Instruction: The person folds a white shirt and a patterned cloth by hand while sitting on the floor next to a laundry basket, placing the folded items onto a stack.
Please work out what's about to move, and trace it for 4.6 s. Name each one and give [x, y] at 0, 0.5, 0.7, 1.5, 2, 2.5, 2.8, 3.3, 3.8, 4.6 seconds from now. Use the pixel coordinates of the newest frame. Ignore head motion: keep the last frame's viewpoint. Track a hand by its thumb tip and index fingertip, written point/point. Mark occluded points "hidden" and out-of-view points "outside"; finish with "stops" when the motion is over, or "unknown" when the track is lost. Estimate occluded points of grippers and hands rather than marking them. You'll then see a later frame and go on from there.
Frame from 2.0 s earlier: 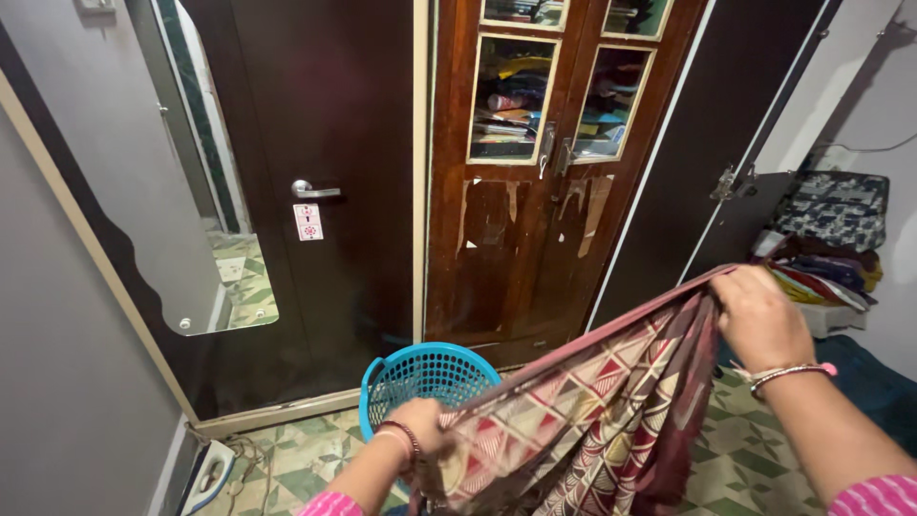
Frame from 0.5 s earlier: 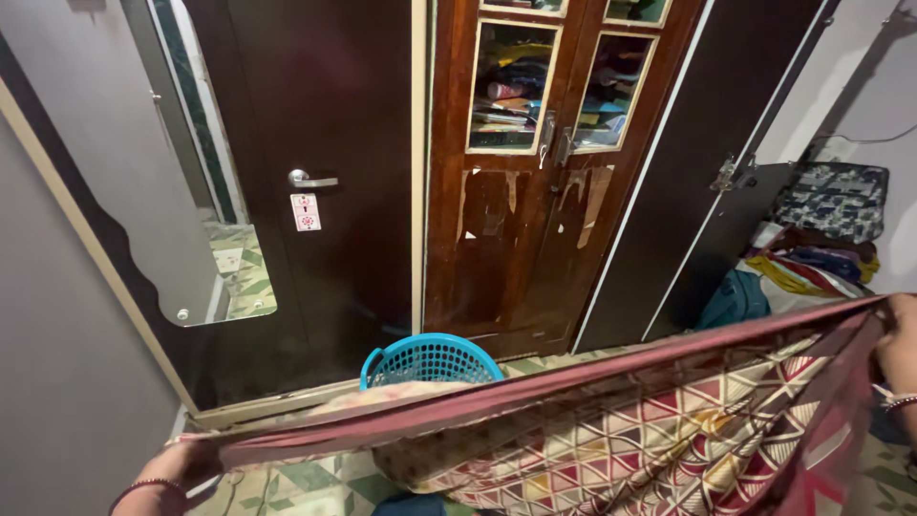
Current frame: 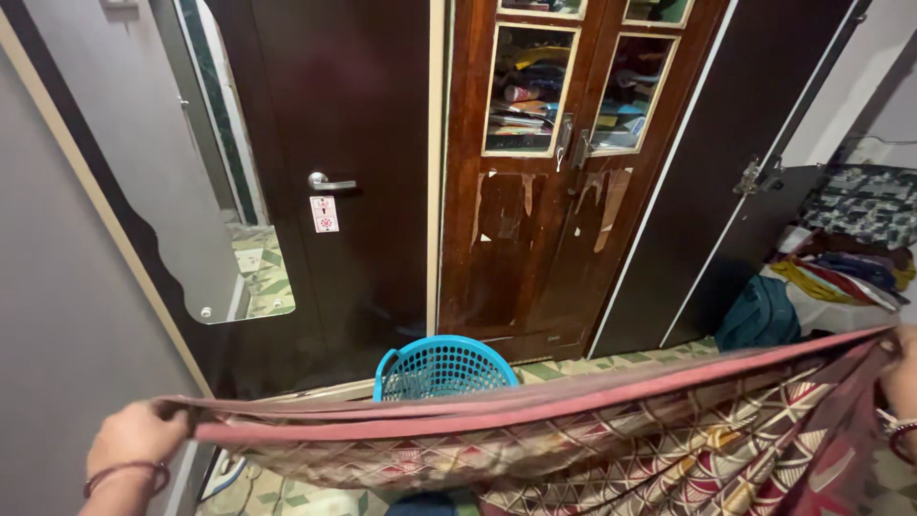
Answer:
maroon patterned cloth: [602, 437] [547, 424] [535, 426] [488, 419] [441, 449] [490, 408] [475, 414] [473, 418] [483, 414] [490, 410]
left hand: [186, 423]/[184, 408] [115, 385]/[97, 383] [70, 387]/[88, 375] [36, 375]/[33, 360] [297, 236]/[295, 209] [509, 294]/[530, 268] [525, 276]/[530, 252] [520, 283]/[518, 266] [525, 293]/[527, 267] [496, 334]/[496, 301]
right hand: [887, 336]/[872, 318] [825, 329]/[820, 330] [816, 327]/[811, 329] [755, 337]/[748, 325] [568, 361]/[559, 353] [558, 254]/[556, 246] [534, 270]/[530, 263] [534, 278]/[529, 272] [546, 280]/[542, 274] [558, 278]/[554, 272]

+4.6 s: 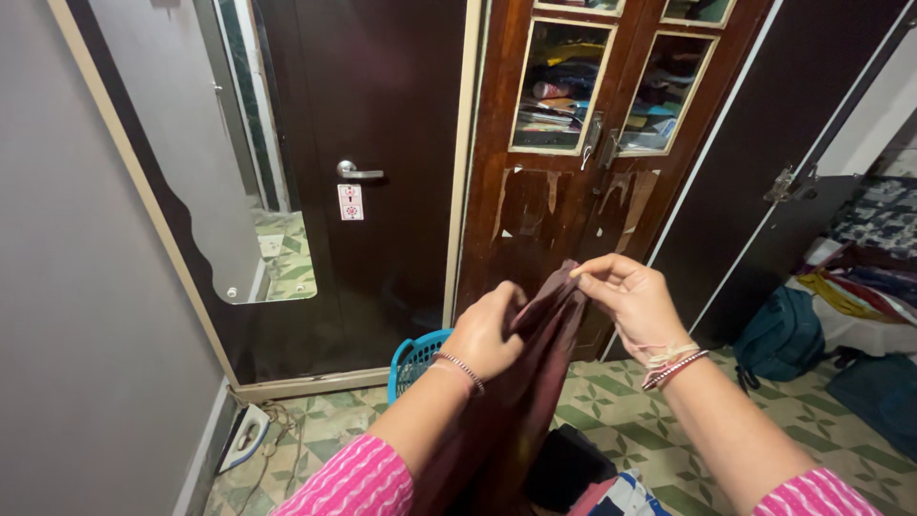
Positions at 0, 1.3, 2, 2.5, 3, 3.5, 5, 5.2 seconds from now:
maroon patterned cloth: [509, 409] [543, 407] [554, 407] [561, 408] [553, 407] [566, 407] [579, 414] [576, 412]
left hand: [517, 333]/[520, 300] [501, 387]/[515, 373] [559, 378]/[559, 369] [551, 372]/[547, 374] [537, 359]/[534, 366] [527, 387]/[546, 390] [533, 432]/[528, 428] [514, 423]/[512, 420]
right hand: [582, 280]/[579, 274] [641, 288]/[636, 282] [642, 300]/[635, 294] [649, 306]/[642, 301] [657, 305]/[651, 299] [653, 301]/[649, 293] [692, 311]/[685, 303] [696, 308]/[689, 300]

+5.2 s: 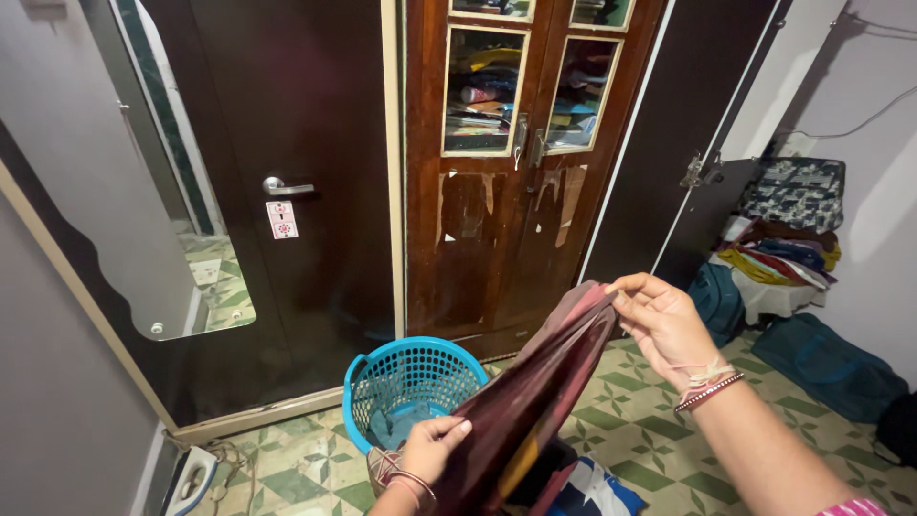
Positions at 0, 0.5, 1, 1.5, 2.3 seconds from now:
maroon patterned cloth: [523, 409] [520, 400] [527, 386] [536, 400] [514, 442]
left hand: [468, 427]/[466, 425] [460, 424]/[448, 414] [467, 433]/[478, 414] [458, 445]/[457, 440] [516, 358]/[516, 354]
right hand: [620, 296]/[614, 289] [635, 267]/[632, 261] [626, 262]/[620, 255] [663, 274]/[659, 267] [554, 358]/[550, 352]

